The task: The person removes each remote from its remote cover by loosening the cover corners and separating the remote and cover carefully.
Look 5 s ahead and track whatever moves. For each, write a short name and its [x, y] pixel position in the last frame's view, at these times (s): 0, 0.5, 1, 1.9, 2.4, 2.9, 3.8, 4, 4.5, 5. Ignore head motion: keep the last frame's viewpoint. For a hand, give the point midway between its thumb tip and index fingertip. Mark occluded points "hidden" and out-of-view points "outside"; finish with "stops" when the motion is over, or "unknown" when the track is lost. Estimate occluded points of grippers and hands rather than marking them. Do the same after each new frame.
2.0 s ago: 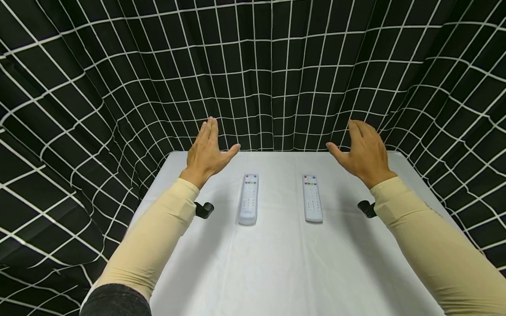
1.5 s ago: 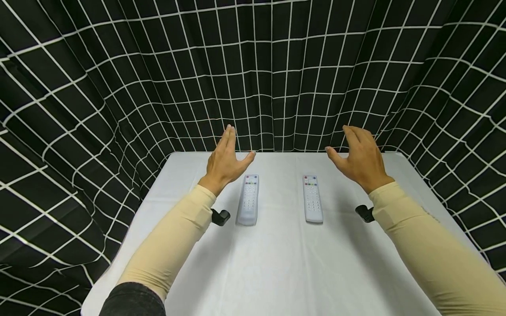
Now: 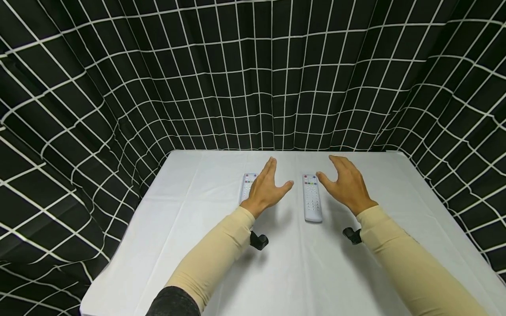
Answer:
left hand: [287, 170] [295, 177] [299, 185] [301, 198] [301, 205] [303, 208] [310, 216] [310, 213] [309, 201] [310, 197]
right hand: [330, 165] [328, 173] [327, 180] [322, 198] [320, 204] [320, 208] [320, 214] [319, 211] [316, 201] [318, 195]

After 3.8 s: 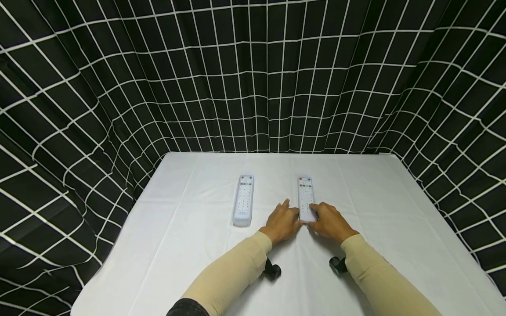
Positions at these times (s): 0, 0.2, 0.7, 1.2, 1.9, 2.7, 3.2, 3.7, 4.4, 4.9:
left hand: [305, 217] [305, 214] [304, 202] [305, 198] [306, 192] [306, 189] [307, 189] [305, 189] [301, 193] [300, 194]
right hand: [315, 215] [313, 212] [311, 202] [313, 196] [316, 189] [318, 185] [319, 184] [318, 184] [316, 191] [315, 192]

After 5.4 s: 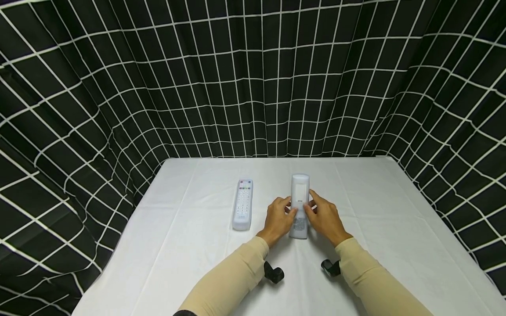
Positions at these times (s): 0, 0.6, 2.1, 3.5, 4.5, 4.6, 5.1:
white remote control: [299, 206] [298, 206] [299, 221] [299, 224] [300, 218] stops
translucent silicone remote cover: [299, 206] [298, 206] [299, 221] [299, 224] [300, 218] stops
left hand: [301, 203] [299, 203] [300, 223] [297, 221] [298, 214] [298, 213] [299, 206]
right hand: [312, 197] [311, 201] [312, 216] [311, 218] [312, 208] [312, 207] [312, 200]

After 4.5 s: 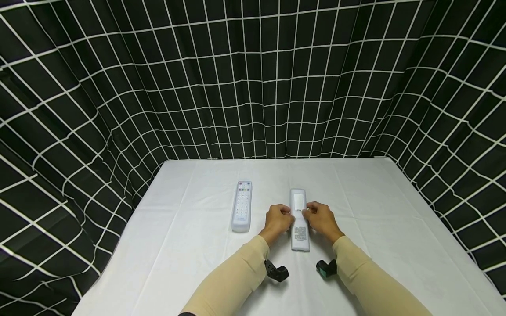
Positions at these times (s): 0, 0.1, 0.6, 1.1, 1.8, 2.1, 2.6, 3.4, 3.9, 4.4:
white remote control: [299, 219] [299, 219] [300, 218] [300, 217] [300, 214] [301, 213] [301, 209] stops
translucent silicone remote cover: [299, 219] [299, 219] [300, 218] [300, 217] [300, 214] [301, 213] [301, 209] stops
left hand: [297, 215] [297, 214] [298, 207] [300, 204] [301, 196] [302, 195] [301, 193] [301, 189] [305, 188] [307, 190]
right hand: [311, 208] [311, 208] [311, 200] [311, 196] [312, 189] [312, 187] [313, 184] [313, 184] [315, 186] [318, 181]

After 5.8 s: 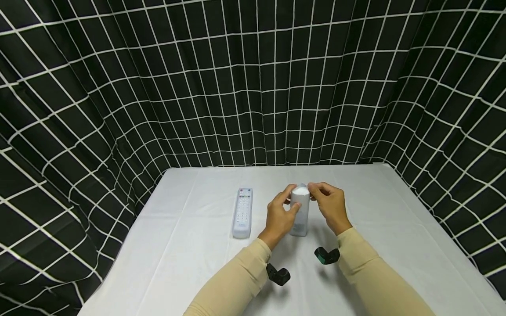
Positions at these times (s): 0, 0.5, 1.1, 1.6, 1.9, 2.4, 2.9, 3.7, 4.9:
translucent silicone remote cover: [300, 211] [301, 210] [300, 211] [299, 210] [299, 210] [298, 210] [298, 210] [298, 211] [298, 221]
left hand: [304, 194] [304, 193] [301, 188] [296, 187] [295, 186] [294, 187] [297, 190] [296, 197] [295, 212]

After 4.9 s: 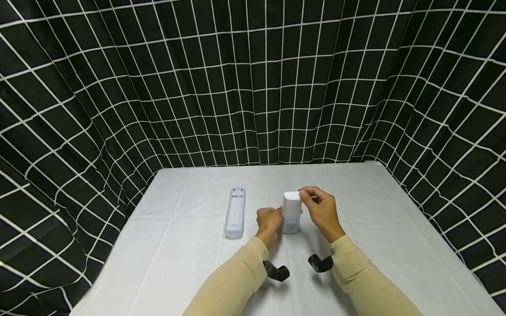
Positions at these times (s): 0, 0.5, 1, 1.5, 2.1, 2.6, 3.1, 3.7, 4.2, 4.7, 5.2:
left hand: [287, 212] [286, 217] [286, 218] [285, 220] [284, 224] [287, 220] [288, 217] [290, 218] [288, 216] [284, 218] [284, 218]

